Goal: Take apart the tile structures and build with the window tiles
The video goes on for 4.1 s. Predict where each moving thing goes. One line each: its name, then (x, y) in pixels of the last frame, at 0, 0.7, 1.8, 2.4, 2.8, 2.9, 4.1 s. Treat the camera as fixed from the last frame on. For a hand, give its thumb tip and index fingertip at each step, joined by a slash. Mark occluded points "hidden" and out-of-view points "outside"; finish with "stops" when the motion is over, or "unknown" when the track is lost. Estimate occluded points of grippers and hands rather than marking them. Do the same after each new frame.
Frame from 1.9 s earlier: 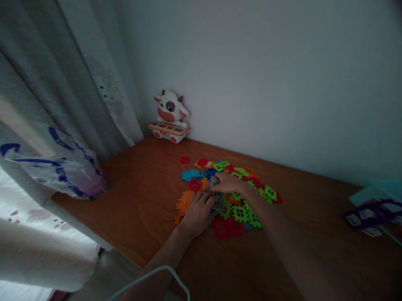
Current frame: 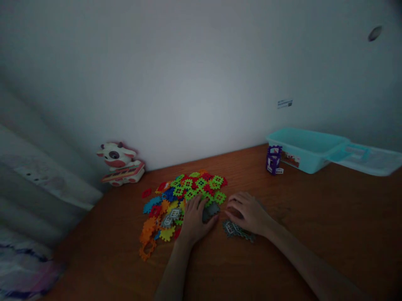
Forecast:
left hand: (215, 215)/(209, 200) (219, 222)/(224, 215) (182, 208)/(175, 209) (223, 227)/(221, 211) (222, 224)/(220, 214) (222, 224)/(219, 215) (236, 230)/(229, 207)
right hand: (227, 211)/(227, 210) (229, 215)/(227, 217) (226, 221)/(226, 219) (228, 222)/(231, 221) (230, 221)/(224, 209) (230, 222)/(225, 210) (237, 203)/(236, 194)

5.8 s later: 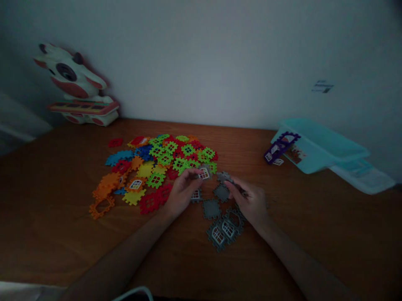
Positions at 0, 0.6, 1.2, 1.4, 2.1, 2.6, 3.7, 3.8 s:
gray tile with white window: (203, 173) (203, 179) (209, 183) (205, 180) (206, 181) (206, 187) (207, 181) (207, 181)
plain gray square tile: (227, 179) (228, 181) (224, 187) (226, 183) (229, 180) (240, 172) hidden hidden
left hand: (203, 179)/(201, 173) (207, 180)/(202, 176) (209, 181)/(211, 178) (203, 175)/(205, 175) (206, 177)/(208, 175) (207, 180)/(205, 175) (210, 219)/(217, 198) (207, 212)/(214, 194)
right hand: (228, 184)/(225, 179) (227, 184)/(231, 176) (222, 187)/(220, 184) (223, 185)/(221, 181) (228, 181)/(225, 178) (237, 174)/(239, 164) (217, 200)/(218, 182) (218, 199)/(218, 183)

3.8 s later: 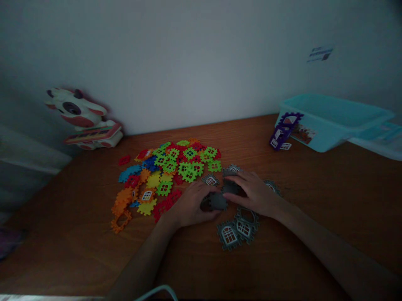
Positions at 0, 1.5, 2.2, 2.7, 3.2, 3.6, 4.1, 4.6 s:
plain gray square tile: (218, 201) (208, 184) (200, 182) (201, 183) (202, 185) (204, 186) (206, 187) (203, 182)
plain gray square tile: (230, 188) (225, 189) (217, 180) (218, 182) (220, 185) (221, 186) (225, 188) (219, 190)
plain gray square tile: hidden hidden (235, 176) (238, 181) (239, 184) (239, 185) (244, 187) (234, 199)
left hand: (217, 212)/(221, 192) (216, 185)/(216, 187) (212, 180)/(209, 180) (211, 181)/(210, 182) (215, 184)/(214, 186) (217, 186)/(216, 186) (217, 186)/(218, 186) (213, 183)/(214, 184)
right hand: (225, 196)/(224, 180) (226, 199)/(221, 178) (231, 179)/(231, 164) (231, 179)/(232, 171) (230, 180)/(229, 176) (232, 177)/(229, 180) (231, 181)/(234, 184) (225, 189)/(225, 191)

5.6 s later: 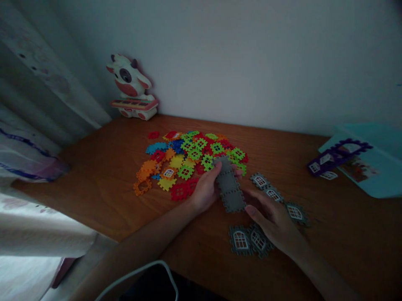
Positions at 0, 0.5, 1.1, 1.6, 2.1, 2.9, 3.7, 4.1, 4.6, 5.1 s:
gray tile with white window: hidden (221, 189) (247, 184) (248, 180) (247, 182) (216, 150) (229, 158) (232, 161) (242, 168) (245, 170)
gray tile with white window: hidden hidden hidden hidden hidden hidden (243, 190) (263, 184) (254, 187) (249, 188)
plain gray square tile: (223, 167) (204, 156) (222, 170) (228, 178) (228, 180) (203, 159) (214, 162) (217, 166) (225, 170) (228, 172)
plain gray square tile: (228, 183) (207, 169) (221, 186) (228, 195) (228, 197) (209, 172) (217, 177) (220, 181) (228, 188) (230, 189)
plain gray square tile: (234, 201) (211, 184) (220, 205) (227, 215) (225, 216) (215, 189) (221, 194) (223, 198) (231, 206) (232, 208)
left hand: (222, 160)/(236, 168) (205, 155)/(211, 157) (228, 170)/(228, 175) (236, 178)/(237, 183) (237, 179)/(237, 184) (212, 154)/(213, 159) (224, 163)/(223, 165) (225, 165)/(225, 168) (238, 179)/(236, 175) (240, 182)/(239, 178)
right hand: (245, 204)/(240, 192) (234, 194)/(226, 182) (244, 188)/(244, 175) (248, 190)/(254, 169) (247, 191)/(250, 171) (225, 212)/(220, 197) (240, 188)/(242, 184) (266, 172)/(261, 177) (249, 183)/(251, 182) (246, 183)/(246, 185)

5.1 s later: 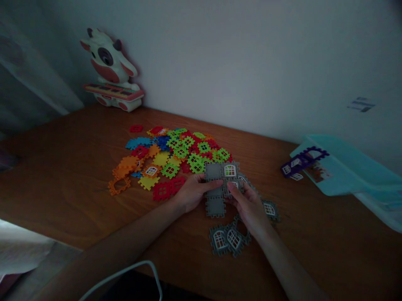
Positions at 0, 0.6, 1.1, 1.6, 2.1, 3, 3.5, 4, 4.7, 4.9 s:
gray tile with white window: (230, 170) (231, 170) (233, 172) (235, 175) (239, 174) (240, 178) (217, 155) stops
gray tile with white window: (232, 187) (232, 188) (232, 189) (232, 194) (235, 191) (236, 192) (222, 168) (224, 169) stops
gray tile with white window: (269, 209) (269, 209) (269, 209) (269, 209) (269, 209) (269, 209) (269, 210) (268, 205) (236, 186) (235, 187)
plain gray square tile: (214, 171) (215, 170) (216, 170) (218, 172) (222, 169) (223, 173) (203, 158) stops
plain gray square tile: (214, 188) (214, 188) (214, 188) (215, 190) (218, 186) (219, 190) (206, 172) (209, 173) stops
plain gray square tile: (215, 207) (213, 206) (212, 206) (212, 208) (214, 205) (216, 212) (209, 189) (214, 192) stops
left hand: (225, 181)/(224, 178) (224, 180)/(223, 178) (227, 185)/(225, 182) (228, 188)/(225, 182) (229, 192)/(226, 192) (230, 198)/(231, 197) (217, 172)/(217, 170) (220, 179)/(219, 172) stops
right hand: (230, 183)/(229, 184) (230, 184)/(225, 180) (229, 185)/(224, 180) (233, 182)/(231, 185) (234, 180)/(228, 182) (230, 184)/(227, 182) (251, 194)/(256, 190) (261, 203)/(267, 203) (232, 186)/(230, 185) (230, 185)/(229, 184)

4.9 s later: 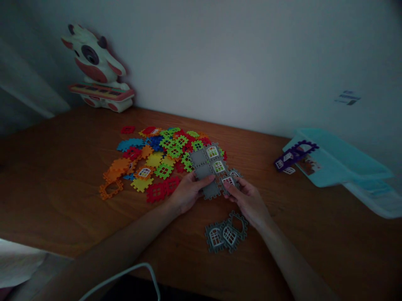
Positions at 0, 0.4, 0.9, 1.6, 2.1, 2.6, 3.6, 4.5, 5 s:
gray tile with white window: (212, 152) (215, 152) (209, 148) (214, 149) (214, 154) (219, 158) (204, 151) (194, 154) (200, 161)
gray tile with white window: (219, 166) (221, 167) (215, 162) (220, 165) (221, 170) (225, 174) (214, 165) (209, 154) (214, 156)
gray tile with white window: (229, 184) (227, 184) (233, 178) (230, 181) (230, 185) (230, 191) (225, 179) (224, 154) (228, 152)
gray tile with white window: hidden hidden hidden hidden hidden hidden (245, 186) (241, 193) (247, 187)
plain gray square tile: (199, 157) (201, 158) (195, 155) (200, 154) (200, 160) (203, 163) (191, 160) (192, 172) (205, 178)
plain gray square tile: (205, 172) (207, 173) (201, 169) (205, 171) (207, 177) (209, 180) (200, 175) (209, 171) (220, 173)
plain gray square tile: (211, 190) (213, 191) (208, 185) (211, 188) (215, 196) (215, 199) (212, 192) (225, 171) (234, 168)
left hand: (216, 177)/(215, 171) (218, 181)/(216, 173) (212, 174)/(209, 167) (216, 178)/(213, 169) (222, 184)/(220, 174) (223, 189)/(223, 179) (216, 175)/(213, 169) (214, 174)/(213, 172) (211, 170)/(214, 172)
right hand: (224, 183)/(223, 181) (223, 183)/(221, 182) (231, 179)/(233, 172) (229, 180)/(227, 179) (225, 181)/(221, 180) (228, 182)/(222, 178) (235, 185)/(243, 177) (235, 179)/(234, 177) (245, 170)/(243, 171)

